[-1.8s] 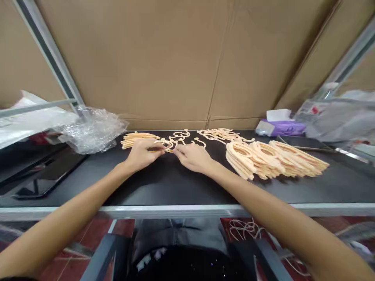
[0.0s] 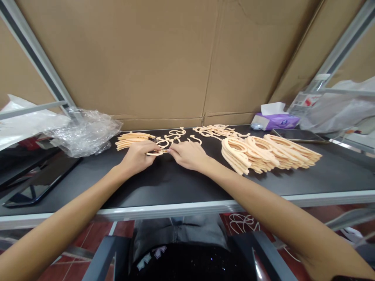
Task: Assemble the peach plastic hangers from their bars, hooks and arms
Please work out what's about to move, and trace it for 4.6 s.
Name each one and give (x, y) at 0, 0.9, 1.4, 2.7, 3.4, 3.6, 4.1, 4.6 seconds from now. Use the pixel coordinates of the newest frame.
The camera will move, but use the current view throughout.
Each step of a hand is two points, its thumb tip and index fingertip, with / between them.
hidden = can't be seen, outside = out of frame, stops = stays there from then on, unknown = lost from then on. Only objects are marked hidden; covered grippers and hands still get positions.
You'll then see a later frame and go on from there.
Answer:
peach curved hanger bar: (166, 151) hidden hidden hidden hidden hidden (166, 149) (158, 158)
peach hanger hook: (154, 154) (155, 155) (155, 158) (159, 162) (159, 158) (158, 156) (155, 132) (158, 143)
left hand: (157, 150)/(161, 152) (158, 152)/(162, 153) (159, 153)/(162, 156) (160, 158)/(163, 161) (157, 156)/(162, 160) (159, 154)/(163, 158) (162, 149)/(159, 140) (163, 153)/(161, 152)
right hand: (169, 150)/(172, 153) (169, 150)/(173, 154) (169, 152)/(174, 155) (169, 155)/(174, 159) (171, 156)/(171, 160) (170, 155)/(171, 159) (165, 152)/(169, 155) (168, 154)/(173, 161)

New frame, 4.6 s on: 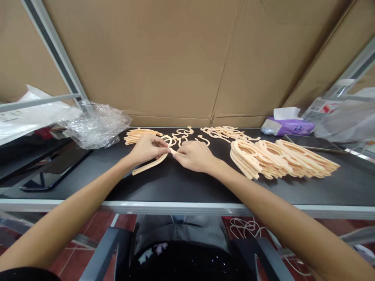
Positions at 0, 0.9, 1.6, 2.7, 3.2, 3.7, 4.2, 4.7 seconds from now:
peach curved hanger bar: (166, 155) (172, 151) (174, 149) (177, 152) (179, 154) (172, 150) stops
peach hanger hook: (166, 140) (170, 142) (171, 141) (174, 142) (171, 142) stops
left hand: (170, 150)/(168, 149) (162, 145)/(162, 149) (166, 152)/(166, 155) (172, 151)/(175, 153) (176, 157)/(183, 154) (157, 162)/(161, 150) (139, 200)/(142, 171) (145, 201)/(144, 174)
right hand: (176, 152)/(180, 159) (177, 153)/(182, 154) (187, 139)/(190, 145) (213, 136)/(212, 134) (212, 136)/(211, 135) (200, 134)/(203, 140) (201, 196)/(202, 169) (200, 197)/(202, 170)

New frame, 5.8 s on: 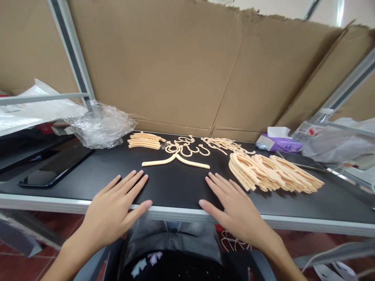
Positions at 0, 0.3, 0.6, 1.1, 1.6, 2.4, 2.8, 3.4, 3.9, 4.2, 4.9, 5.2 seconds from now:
peach curved hanger bar: (175, 156) (175, 156) (175, 156) (175, 156) (169, 158) (149, 161) (147, 158) (152, 153) stops
peach hanger hook: (171, 148) (171, 148) (171, 148) (171, 148) (171, 148) (152, 147) (147, 145) (149, 142) stops
peach notched hanger arm: hidden hidden hidden hidden hidden (193, 139) (190, 163) (193, 167) (193, 166) (193, 167) (190, 165) (188, 165)
left hand: (148, 204)/(147, 177) (149, 205)/(147, 177) (149, 204)/(147, 178) (157, 194)/(151, 179) (202, 167)/(200, 168) (179, 164)/(183, 166) stops
right hand: (200, 202)/(204, 178) (207, 157)/(204, 160) (208, 139)/(205, 138) (211, 146)/(211, 143) (210, 145)/(208, 143) (191, 141)/(186, 141) (196, 162)/(192, 167) (192, 164)/(194, 170) (192, 164)/(196, 170) (192, 164)/(196, 170) (191, 163)/(191, 169) (191, 163)/(191, 169)

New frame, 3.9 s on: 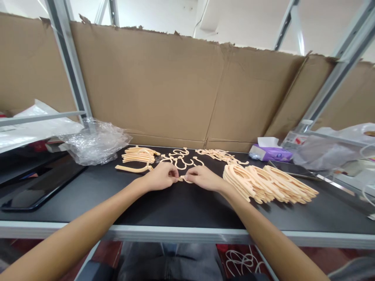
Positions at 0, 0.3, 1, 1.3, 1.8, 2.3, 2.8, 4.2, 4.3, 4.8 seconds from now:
peach curved hanger bar: (148, 167) (149, 167) (147, 170) (146, 169) (147, 169) (148, 171) (149, 172) (149, 179) stops
peach hanger hook: (146, 156) (146, 157) (147, 158) (146, 158) (146, 157) (146, 160) (147, 162) (150, 168) stops
peach notched hanger arm: (187, 180) (188, 181) (185, 179) (183, 179) (183, 178) (184, 177) (187, 178) (201, 179) stops
left hand: (176, 179)/(178, 181) (175, 179)/(178, 181) (175, 180)/(178, 181) (175, 179)/(177, 181) (175, 179)/(177, 181) (178, 177)/(178, 178) (179, 176)/(184, 179) (182, 183)/(191, 175) (182, 182)/(188, 175) (176, 183)/(185, 184)
right hand: (187, 178)/(191, 184) (187, 178)/(191, 185) (186, 177)/(186, 183) (185, 177)/(187, 183) (183, 177)/(186, 183) (186, 175)/(186, 182) (188, 172)/(188, 179) (219, 157)/(217, 154) (218, 157)/(217, 155) (221, 151)/(220, 152)

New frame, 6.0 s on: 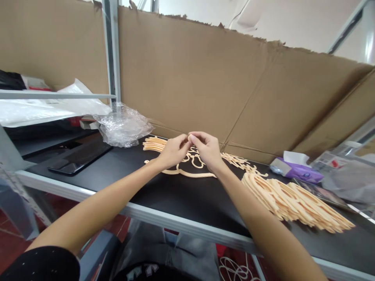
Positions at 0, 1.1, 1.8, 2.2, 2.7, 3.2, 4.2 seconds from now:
peach curved hanger bar: (178, 171) (180, 165) (184, 163) stops
peach hanger hook: (177, 164) (178, 154) (182, 150) (182, 149) (183, 151) stops
peach notched hanger arm: (190, 135) (144, 157) (144, 161) (143, 161) (145, 163) stops
left hand: (193, 141)/(190, 147) (148, 159)/(146, 162) (148, 162)/(146, 164) (146, 161)/(146, 163) (148, 162)/(146, 166) (148, 163)/(145, 169) (147, 165)/(141, 171)
right hand: (191, 136)/(187, 135) (154, 166)/(153, 168) (157, 165)/(154, 166) (153, 165)/(155, 167) (154, 165)/(155, 168) stops

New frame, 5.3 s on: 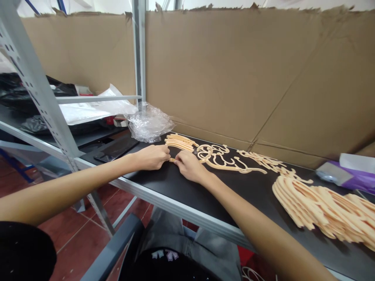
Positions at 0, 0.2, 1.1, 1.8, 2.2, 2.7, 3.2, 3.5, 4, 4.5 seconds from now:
peach curved hanger bar: (205, 161) (204, 160) (205, 161) (204, 160) (204, 160) (205, 159) (203, 157) (202, 156) (197, 159) (198, 156)
peach hanger hook: (204, 149) (204, 147) (204, 150) (204, 150) (204, 149) (205, 148) (204, 143) (203, 141) (195, 148) (198, 147)
peach notched hanger arm: (253, 170) (255, 173) (257, 172) (254, 171) (254, 171) (254, 173) (254, 175) (252, 173) (251, 170) (256, 181)
peach notched hanger arm: hidden hidden (167, 156) (167, 156) (165, 157) (164, 156) (164, 155) (163, 155) stops
left hand: (163, 159)/(164, 162) (163, 159)/(165, 163) (169, 159)/(171, 157) (168, 153)/(169, 157) (165, 153)/(166, 155) (164, 153)/(166, 155) (167, 150)/(169, 154) (167, 149)/(168, 152) (165, 147)/(165, 149) (167, 150)/(165, 151)
right hand: (175, 160)/(175, 164) (175, 160)/(175, 164) (176, 158)/(178, 162) (175, 158)/(175, 162) (175, 159)/(173, 161) (176, 158)/(172, 160) (176, 157)/(172, 158) (174, 157)/(173, 159) (206, 161)/(207, 167) (216, 170)/(217, 174)

